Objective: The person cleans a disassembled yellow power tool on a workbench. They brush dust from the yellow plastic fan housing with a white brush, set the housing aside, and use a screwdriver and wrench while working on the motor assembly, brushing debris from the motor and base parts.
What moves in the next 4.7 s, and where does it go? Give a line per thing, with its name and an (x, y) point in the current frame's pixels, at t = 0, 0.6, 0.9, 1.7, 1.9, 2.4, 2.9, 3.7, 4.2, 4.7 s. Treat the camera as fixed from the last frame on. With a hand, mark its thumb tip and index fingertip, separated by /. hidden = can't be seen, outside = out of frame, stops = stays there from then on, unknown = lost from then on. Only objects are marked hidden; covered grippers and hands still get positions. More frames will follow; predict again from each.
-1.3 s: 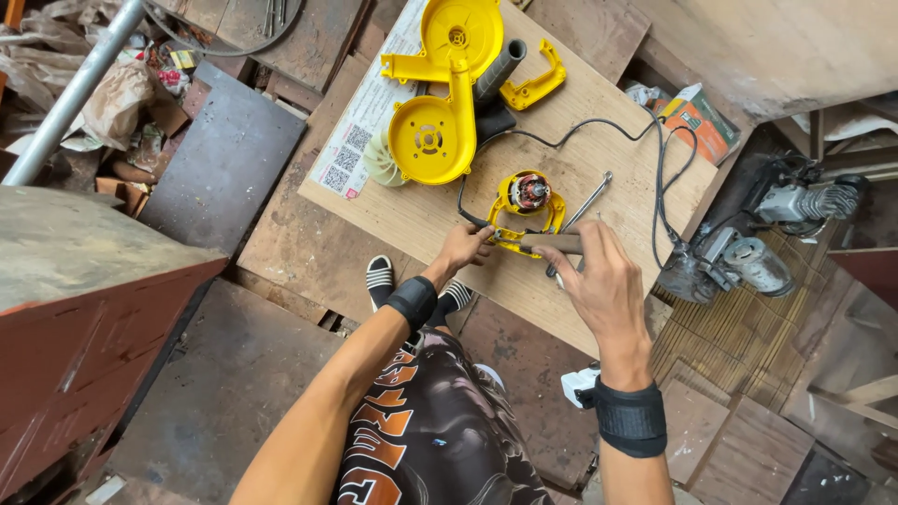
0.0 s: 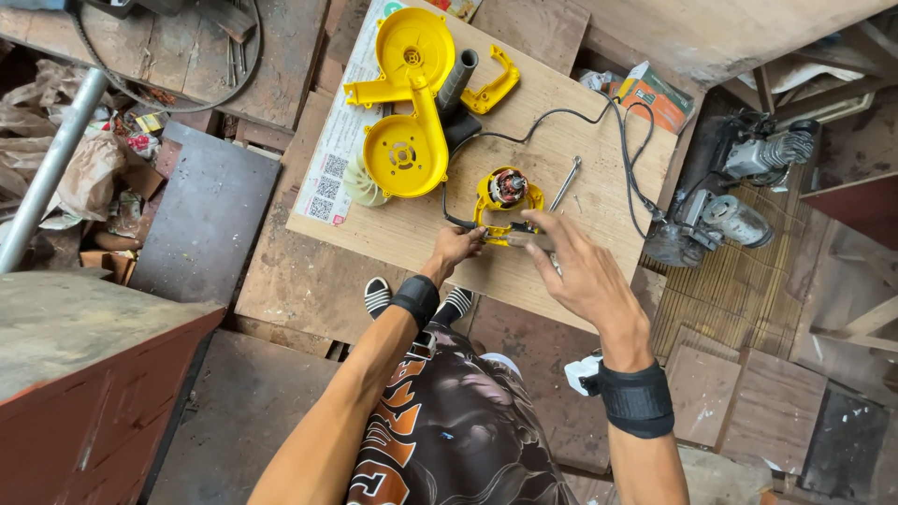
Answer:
left hand: (483, 227)/(482, 235) (482, 226)/(482, 235) (482, 229)/(482, 236) (477, 224)/(480, 230) (479, 223)/(481, 229) (477, 224)/(479, 230) (479, 227)/(480, 235) (480, 226)/(480, 234) (478, 227)/(480, 234) (469, 215)/(473, 230)
right hand: (524, 246)/(537, 207) (517, 252)/(541, 228) (530, 237)/(544, 194) (525, 239)/(543, 225) (523, 251)/(533, 221) (529, 242)/(533, 200) (528, 250)/(544, 214) (523, 242)/(550, 222) (526, 247)/(543, 222) (553, 260)/(539, 232)

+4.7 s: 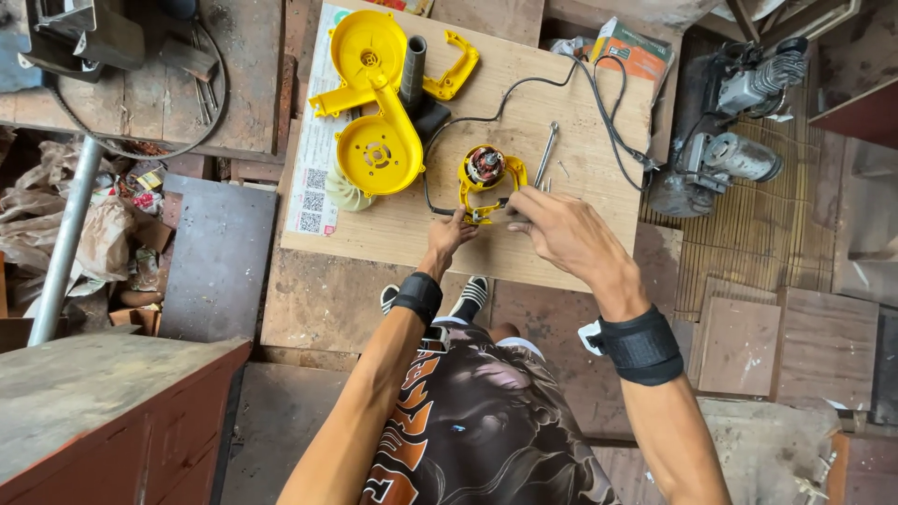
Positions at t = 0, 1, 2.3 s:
wooden-handled screwdriver: (504, 215) (514, 214) (587, 184)
left hand: (461, 206)/(470, 219) (456, 207)/(461, 221) (449, 227)/(445, 228)
right hand: (535, 225)/(514, 201) (517, 192)/(535, 195) (596, 219)/(608, 212)

